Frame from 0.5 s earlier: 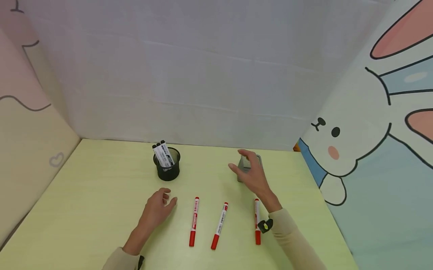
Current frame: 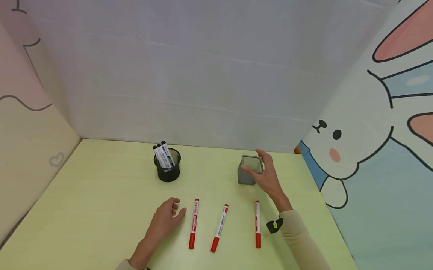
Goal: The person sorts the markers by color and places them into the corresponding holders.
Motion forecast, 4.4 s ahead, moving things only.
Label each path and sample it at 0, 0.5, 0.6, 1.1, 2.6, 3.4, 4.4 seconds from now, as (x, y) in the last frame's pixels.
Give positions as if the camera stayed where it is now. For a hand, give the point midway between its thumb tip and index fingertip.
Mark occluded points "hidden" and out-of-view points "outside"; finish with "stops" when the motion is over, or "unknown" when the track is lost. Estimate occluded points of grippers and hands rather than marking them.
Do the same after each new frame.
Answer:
white marker with red cap: (194, 224) (194, 224) (194, 224) (194, 224) (197, 217) (204, 200) (218, 179)
left hand: (181, 206) (189, 211) (191, 213) (196, 213) (198, 208) (205, 193) (218, 172)
right hand: (251, 159) (256, 161) (257, 163) (254, 167) (250, 170) stops

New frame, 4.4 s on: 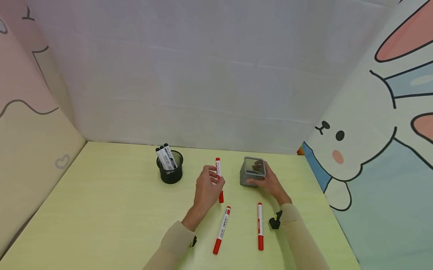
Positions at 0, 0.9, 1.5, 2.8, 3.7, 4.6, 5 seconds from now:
white marker with red cap: (219, 180) (231, 166) (236, 158) (246, 164) (250, 166) (254, 169) (254, 169)
left hand: (219, 173) (229, 160) (234, 153) (244, 160) (243, 164) (236, 172) (234, 181)

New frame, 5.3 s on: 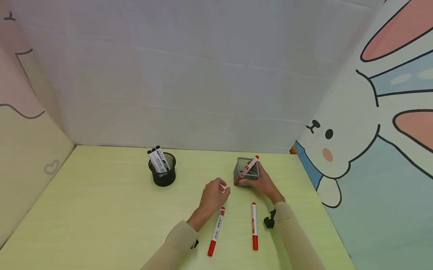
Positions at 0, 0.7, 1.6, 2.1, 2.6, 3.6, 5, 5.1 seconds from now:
white marker with red cap: (216, 232) (216, 232) (213, 230) (215, 228) (219, 217) (223, 189) (230, 159) (231, 158)
left hand: (227, 188) (221, 204) (216, 219) (218, 217) (222, 206) (223, 179) (224, 151) (225, 150)

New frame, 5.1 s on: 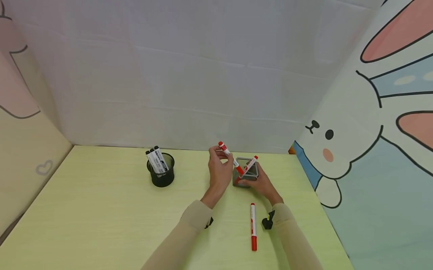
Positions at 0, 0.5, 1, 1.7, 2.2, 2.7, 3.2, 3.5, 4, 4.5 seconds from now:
white marker with red cap: (231, 158) (235, 159) (240, 166) (242, 171) stops
left hand: (226, 151) (230, 152) (239, 160) (237, 162) (236, 165) (234, 171) (236, 181) (239, 189) (245, 203) (249, 214)

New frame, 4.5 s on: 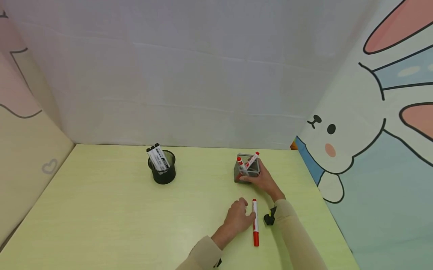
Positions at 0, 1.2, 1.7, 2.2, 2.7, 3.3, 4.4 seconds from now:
white marker with red cap: (255, 222) (256, 222) (253, 221) (251, 217) (250, 210) (251, 199) (250, 165)
left hand: (250, 210) (255, 214) (253, 214) (251, 210) (251, 204) (251, 193) (248, 160)

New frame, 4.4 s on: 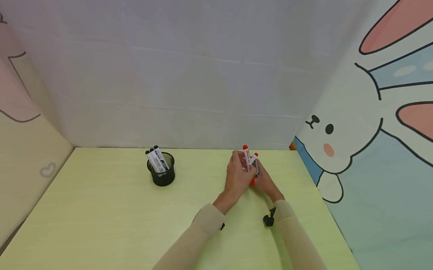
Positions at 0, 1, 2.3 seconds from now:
white marker with red cap: (249, 166) (242, 153) (243, 164)
left hand: (247, 161) (240, 147) (237, 154)

